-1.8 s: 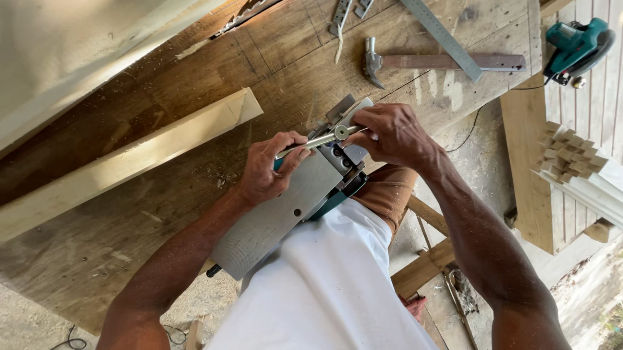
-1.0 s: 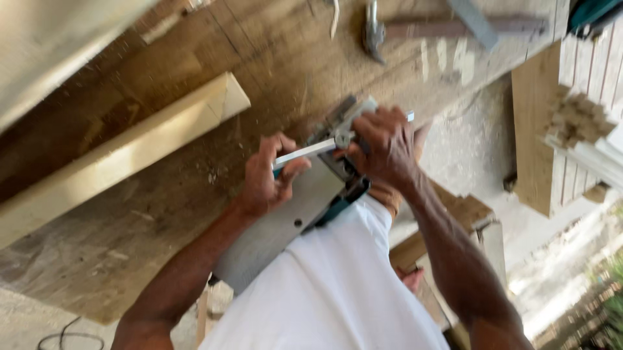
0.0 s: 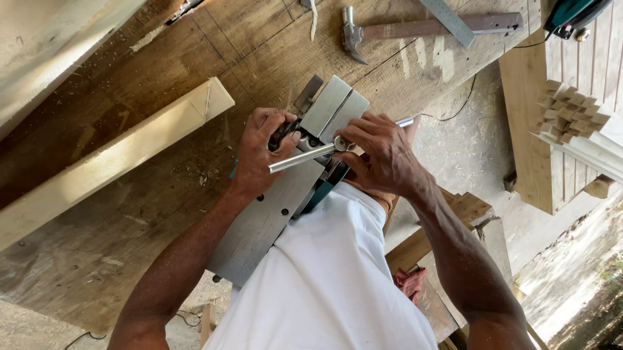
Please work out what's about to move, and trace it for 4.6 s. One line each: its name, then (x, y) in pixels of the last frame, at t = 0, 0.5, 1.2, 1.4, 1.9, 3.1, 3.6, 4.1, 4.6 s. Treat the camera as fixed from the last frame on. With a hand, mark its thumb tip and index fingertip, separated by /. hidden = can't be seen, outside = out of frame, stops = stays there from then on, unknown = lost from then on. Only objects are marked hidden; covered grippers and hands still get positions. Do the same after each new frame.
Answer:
chrome T-handle socket wrench: (341, 144) (334, 150) (325, 153) (328, 152) (341, 151) (313, 140) (313, 137) (316, 140) (371, 145)
teal and silver electric planer: (291, 183) (288, 187) (270, 185) (273, 182) (293, 195) (289, 194) (287, 196) (284, 196) (298, 189)
left hand: (296, 136)/(292, 121) (294, 159)/(294, 147) (279, 150)/(273, 115) (280, 147)/(275, 115) (294, 162)/(292, 136) (300, 145)/(298, 128) (269, 166)/(269, 153) (266, 158)/(261, 150) (267, 156)/(265, 148)
right hand: (332, 156)/(340, 142) (327, 162)/(342, 157) (321, 153)/(333, 155) (322, 153)/(331, 154) (335, 159)/(333, 143) (315, 145)/(312, 132) (312, 147)/(320, 131) (311, 148)/(327, 138) (365, 159)/(366, 154)

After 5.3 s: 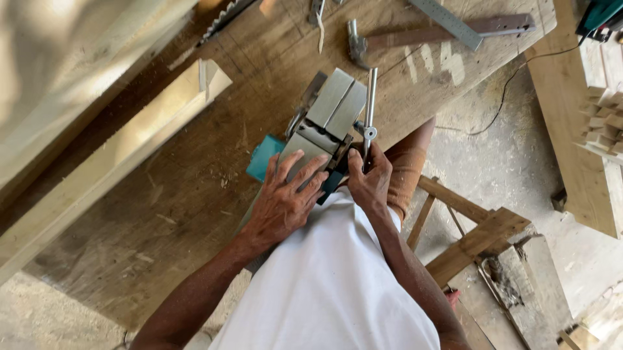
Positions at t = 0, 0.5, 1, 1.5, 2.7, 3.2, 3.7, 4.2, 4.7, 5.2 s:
chrome T-handle socket wrench: (369, 133) (362, 131) (396, 140) (339, 143) (331, 150) (331, 147) (328, 156) (303, 129) (305, 122) (309, 121)
teal and silver electric planer: (302, 172) (300, 168) (297, 175) (297, 177) (287, 187) (282, 182) (283, 194) (287, 185) (280, 179) (284, 179)
left hand: (319, 199)/(323, 177) (315, 181)/(309, 157) (311, 138)/(293, 98) (308, 130)/(297, 99) (294, 149)/(293, 138) (291, 140)/(284, 108) (293, 154)/(283, 123) (289, 136)/(289, 122) (267, 114)/(285, 108) (277, 113)/(290, 107)
right hand: (352, 152)/(355, 157) (349, 151)/(352, 156) (382, 153)/(398, 123) (335, 149)/(340, 136) (322, 158)/(322, 142) (319, 150)/(337, 151) (318, 162)/(324, 150) (296, 140)/(300, 125) (296, 133)/(325, 142) (291, 129)/(317, 140)

